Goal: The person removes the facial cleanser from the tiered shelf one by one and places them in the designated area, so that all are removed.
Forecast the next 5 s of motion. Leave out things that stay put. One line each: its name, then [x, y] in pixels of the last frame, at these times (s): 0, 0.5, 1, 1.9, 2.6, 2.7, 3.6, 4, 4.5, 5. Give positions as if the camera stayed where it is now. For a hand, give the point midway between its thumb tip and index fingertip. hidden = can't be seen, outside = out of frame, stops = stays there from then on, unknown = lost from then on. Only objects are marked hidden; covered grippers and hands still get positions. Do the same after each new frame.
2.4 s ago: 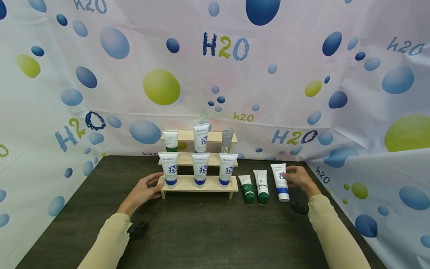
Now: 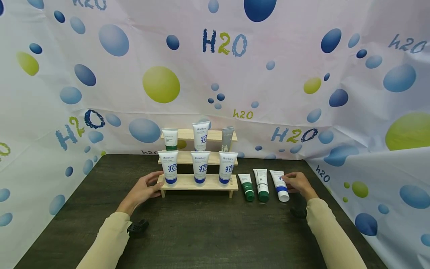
slim silver facial cleanser tube: [227, 140] [227, 140] [227, 140] [227, 140] [227, 140] [227, 140] [226, 141] [233, 139] [242, 140] [251, 142]
right hand: [285, 178] [285, 178] [284, 163] [247, 148] [231, 147] [230, 146] [227, 139] [232, 136] [242, 135] [251, 136]

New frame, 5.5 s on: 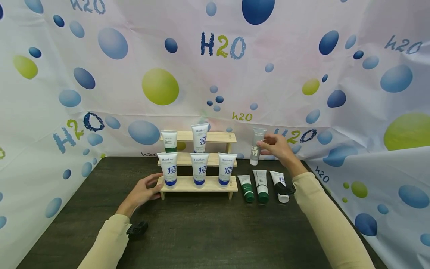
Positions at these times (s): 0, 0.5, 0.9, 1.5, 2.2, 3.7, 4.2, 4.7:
slim silver facial cleanser tube: [257, 147] [264, 151] [270, 155] [281, 160] [290, 168] [293, 181] [293, 183] [292, 184]
right hand: [258, 142] [264, 146] [271, 149] [280, 155] [291, 163] [294, 175] stops

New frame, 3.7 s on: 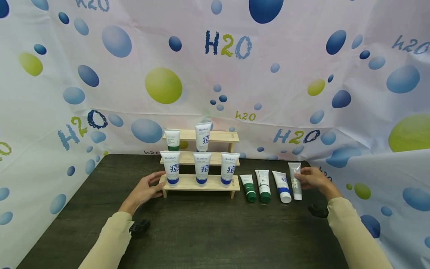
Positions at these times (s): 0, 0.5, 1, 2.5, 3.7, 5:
slim silver facial cleanser tube: [296, 181] [296, 183] [295, 184] [296, 189] [298, 189] [301, 189]
right hand: [297, 176] [297, 177] [297, 178] [299, 183] [301, 182] [305, 167]

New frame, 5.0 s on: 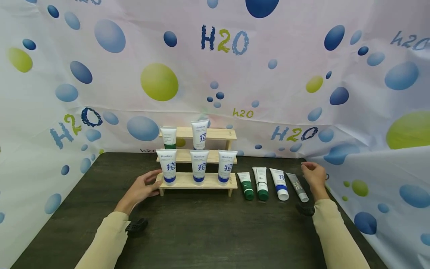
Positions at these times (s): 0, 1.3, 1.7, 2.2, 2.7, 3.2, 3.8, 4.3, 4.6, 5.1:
white facial cleanser tube with blue band: [200, 137] [200, 137] [200, 137] [200, 137] [200, 137] [200, 138] [200, 138] [201, 140] [202, 137] [217, 124]
right hand: [303, 165] [247, 143] [234, 139] [220, 134] [207, 132] [201, 135] [200, 137] [201, 139] [202, 135] [218, 122]

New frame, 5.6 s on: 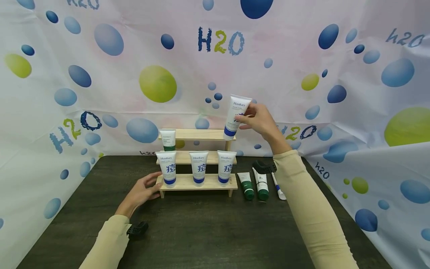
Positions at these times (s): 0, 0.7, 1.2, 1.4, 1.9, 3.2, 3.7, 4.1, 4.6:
white facial cleanser tube with blue band: [235, 117] [261, 125] [273, 135] [277, 138] [288, 148] [311, 167] [317, 176] [317, 178] [316, 179]
right hand: [236, 114] [262, 120] [274, 129] [277, 132] [289, 141] [313, 162] [318, 170] stops

